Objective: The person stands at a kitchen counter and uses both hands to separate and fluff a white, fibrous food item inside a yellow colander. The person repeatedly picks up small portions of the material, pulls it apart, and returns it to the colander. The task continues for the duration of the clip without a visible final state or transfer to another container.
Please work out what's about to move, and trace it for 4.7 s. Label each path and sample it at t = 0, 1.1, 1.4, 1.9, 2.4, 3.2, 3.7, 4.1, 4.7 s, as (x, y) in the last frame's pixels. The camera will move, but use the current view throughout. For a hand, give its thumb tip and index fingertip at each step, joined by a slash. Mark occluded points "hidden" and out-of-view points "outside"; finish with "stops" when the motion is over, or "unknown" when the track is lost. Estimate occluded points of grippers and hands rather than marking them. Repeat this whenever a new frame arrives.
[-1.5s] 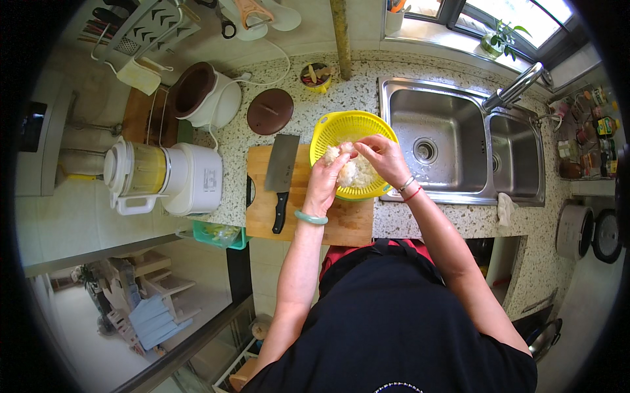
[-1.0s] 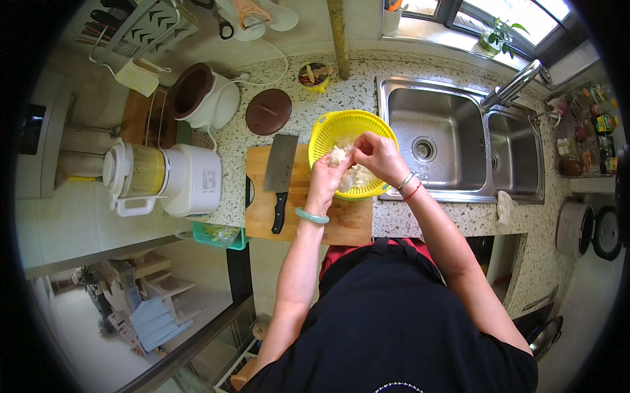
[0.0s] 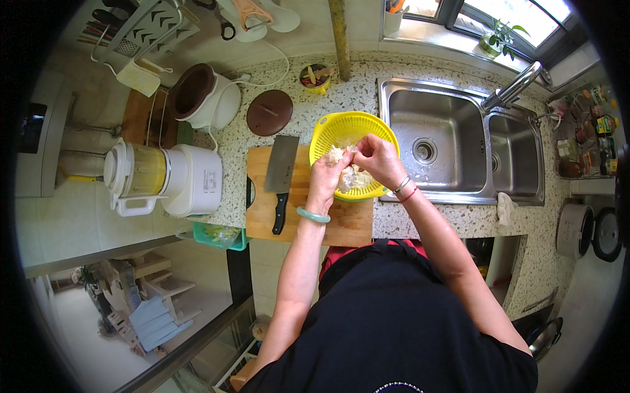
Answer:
right hand: (354, 154)/(362, 153) (361, 147)/(362, 148) (353, 149)/(356, 150) (354, 152)/(357, 152) (366, 147)/(367, 148) (360, 154)/(366, 154) stops

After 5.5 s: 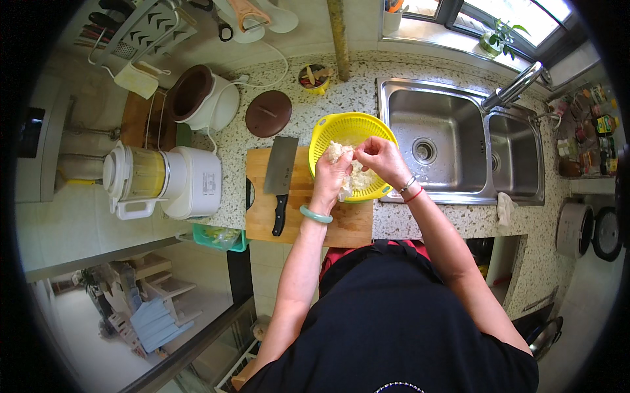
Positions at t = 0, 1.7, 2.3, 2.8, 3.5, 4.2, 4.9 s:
left hand: (351, 153)/(351, 148) (355, 155)/(356, 154) (345, 153)/(350, 149) (347, 153)/(352, 149) (351, 156)/(352, 153) (334, 142)/(344, 142) (348, 143)/(362, 147)

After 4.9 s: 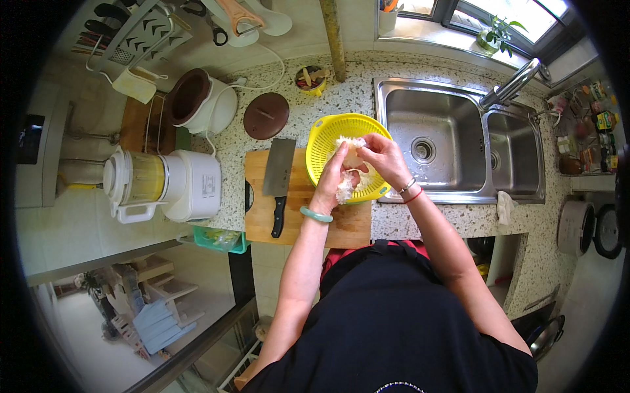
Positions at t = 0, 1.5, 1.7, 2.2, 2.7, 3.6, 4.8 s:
clump of white snow fungus: (348, 162) (344, 149) (346, 149) (344, 151) (342, 153) (339, 154) (344, 152)
left hand: (345, 145)/(359, 148) (344, 145)/(351, 145) (349, 146)/(353, 145) (352, 150)/(352, 148) (346, 149)/(349, 146) (337, 149)/(342, 149) (343, 149)/(347, 146)

